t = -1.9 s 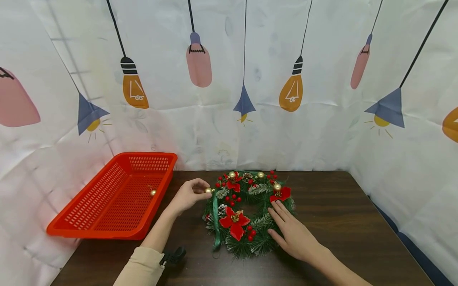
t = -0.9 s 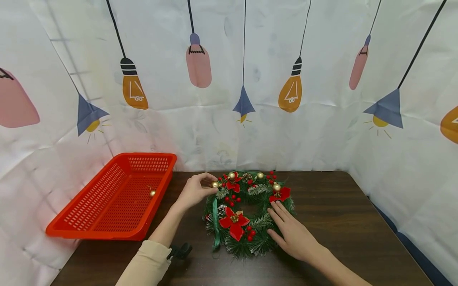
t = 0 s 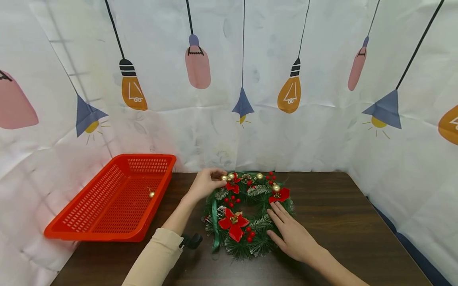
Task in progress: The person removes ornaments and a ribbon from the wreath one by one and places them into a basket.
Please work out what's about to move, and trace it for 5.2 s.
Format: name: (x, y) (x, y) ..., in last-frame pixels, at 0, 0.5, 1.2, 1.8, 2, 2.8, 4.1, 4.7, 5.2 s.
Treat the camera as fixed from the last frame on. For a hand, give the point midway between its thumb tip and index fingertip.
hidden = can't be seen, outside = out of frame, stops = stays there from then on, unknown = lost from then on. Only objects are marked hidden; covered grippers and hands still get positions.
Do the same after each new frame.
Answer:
green Christmas wreath with red flowers: (248, 213) (248, 213) (248, 213) (249, 216) (247, 220) (247, 226) stops
small gold ball ornament: (224, 178) (221, 173) (206, 171) (191, 171) (186, 172) (171, 178) (141, 185) (135, 189) hidden
left hand: (219, 180) (216, 175) (201, 172) (185, 172) (180, 173) (164, 178) (133, 185) (128, 190) (136, 187)
right hand: (261, 223) (261, 223) (261, 226) (262, 232) (263, 235) (257, 228) unknown

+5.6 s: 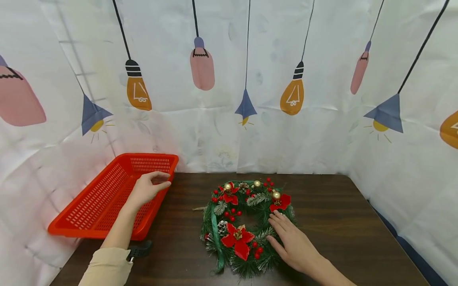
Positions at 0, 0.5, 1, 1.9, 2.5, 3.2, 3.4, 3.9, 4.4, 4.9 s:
small gold ball ornament: (228, 187) (228, 187) (228, 187) (228, 187) (228, 186) (226, 184) (224, 183) (221, 182) (217, 184) (212, 189)
left hand: (160, 181) (182, 178) (199, 179) (221, 182) (223, 187) (223, 187) (221, 185) (216, 184) (212, 186) (209, 191)

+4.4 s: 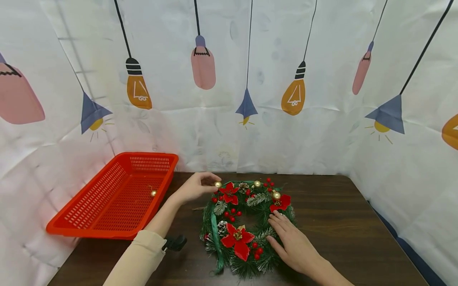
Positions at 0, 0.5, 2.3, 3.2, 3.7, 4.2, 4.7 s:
small gold ball ornament: (218, 185) (214, 189) (216, 197) (186, 190) (168, 187) (154, 186) (140, 191)
left hand: (213, 186) (209, 191) (209, 200) (179, 193) (160, 189) (144, 187) (132, 192)

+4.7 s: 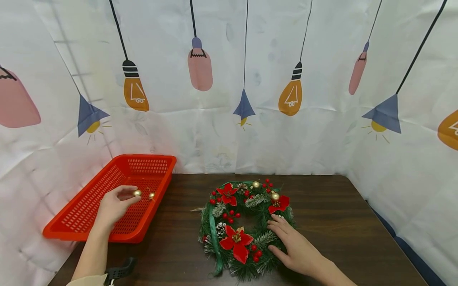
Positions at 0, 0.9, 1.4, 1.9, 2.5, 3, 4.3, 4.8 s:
green Christmas wreath with red flowers: (247, 227) (243, 238) (246, 233) stops
small gold ball ornament: (137, 193) (142, 213) stops
small gold ball ornament: (255, 184) (255, 184) (255, 184) (255, 184) (255, 184) (255, 184) (221, 199) (222, 196)
left hand: (130, 195) (142, 191) (161, 191) (171, 194) (190, 201) (202, 200) (217, 200) (216, 199)
right hand: (260, 239) (271, 245) (275, 217) (270, 205) (263, 228) (261, 241) (264, 240) (264, 239)

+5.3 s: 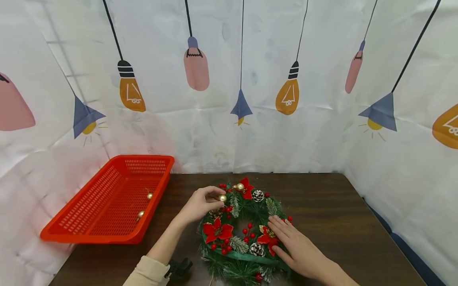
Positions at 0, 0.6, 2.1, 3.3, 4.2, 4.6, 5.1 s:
small gold ball ornament: (223, 198) (223, 200) (229, 205) (228, 195) (224, 200) (224, 206) (220, 210)
left hand: (217, 201) (217, 202) (221, 209) (220, 198) (217, 203) (217, 209) (212, 213)

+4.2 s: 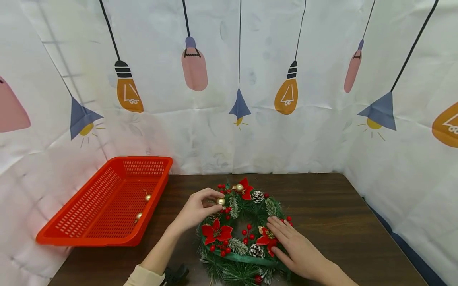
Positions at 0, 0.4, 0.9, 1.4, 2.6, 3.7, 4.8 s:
small gold ball ornament: (221, 202) (222, 207) (217, 211) (219, 208) (225, 199) (220, 192) (187, 186)
left hand: (215, 205) (216, 210) (211, 214) (213, 211) (220, 201) (214, 195) (180, 189)

